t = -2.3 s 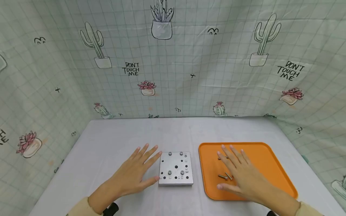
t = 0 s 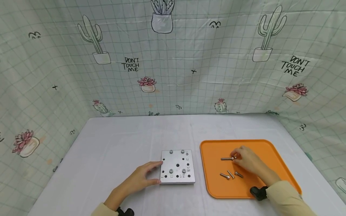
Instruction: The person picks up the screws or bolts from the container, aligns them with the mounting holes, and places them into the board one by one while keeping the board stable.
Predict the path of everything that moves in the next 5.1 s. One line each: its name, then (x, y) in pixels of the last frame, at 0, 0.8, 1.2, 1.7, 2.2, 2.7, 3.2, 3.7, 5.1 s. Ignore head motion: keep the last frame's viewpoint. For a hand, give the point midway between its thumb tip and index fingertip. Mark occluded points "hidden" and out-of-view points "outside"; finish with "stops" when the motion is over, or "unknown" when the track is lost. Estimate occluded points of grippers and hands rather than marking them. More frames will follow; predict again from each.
long silver bolt: (227, 159) (228, 160) (227, 160) (225, 155) (220, 151) (207, 154) (195, 150) (189, 152) (188, 153)
right hand: (231, 159) (231, 160) (231, 160) (230, 157) (225, 154) (211, 152) (199, 149) (193, 149) (187, 153)

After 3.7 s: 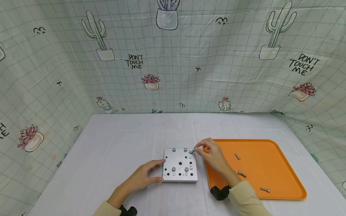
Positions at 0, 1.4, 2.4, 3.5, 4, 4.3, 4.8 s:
right hand: (196, 148) (191, 151) (198, 148) (236, 159) (240, 166) (239, 169) (238, 171)

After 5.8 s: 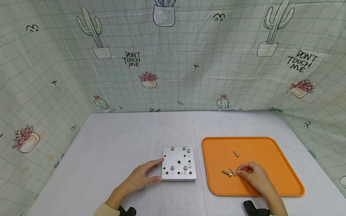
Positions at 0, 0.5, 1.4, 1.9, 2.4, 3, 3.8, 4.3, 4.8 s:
short thick silver bolt: (240, 170) (242, 165) (210, 155) (186, 156) (179, 160) stops
right hand: (238, 170) (241, 164) (209, 154) (187, 156) (180, 158) (180, 160) (201, 148) (217, 150) (227, 162)

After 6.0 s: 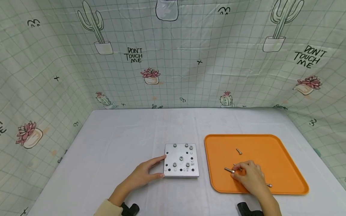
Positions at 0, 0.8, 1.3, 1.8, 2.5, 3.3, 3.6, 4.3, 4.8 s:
medium silver bolt: (230, 170) (229, 167) (214, 156) (196, 154) (193, 156) stops
right hand: (232, 172) (231, 168) (216, 156) (198, 154) (194, 156) (192, 157) (192, 157) (209, 150) (227, 149)

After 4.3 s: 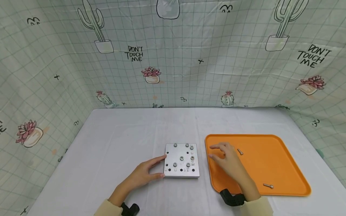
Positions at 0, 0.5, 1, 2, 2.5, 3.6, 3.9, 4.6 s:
thin silver screw: (239, 168) (239, 168) (239, 168) (239, 168) (239, 168) (240, 166) (235, 161) (210, 148)
right hand: (210, 150) (228, 150) (239, 160) (240, 169) (241, 171) (242, 165) (236, 159) (212, 148)

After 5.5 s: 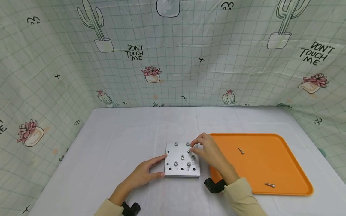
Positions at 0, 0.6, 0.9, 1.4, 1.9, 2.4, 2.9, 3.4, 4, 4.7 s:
right hand: (192, 147) (191, 149) (190, 150) (191, 150) (197, 146) (214, 143) (231, 143) (240, 145) (244, 149) (244, 153)

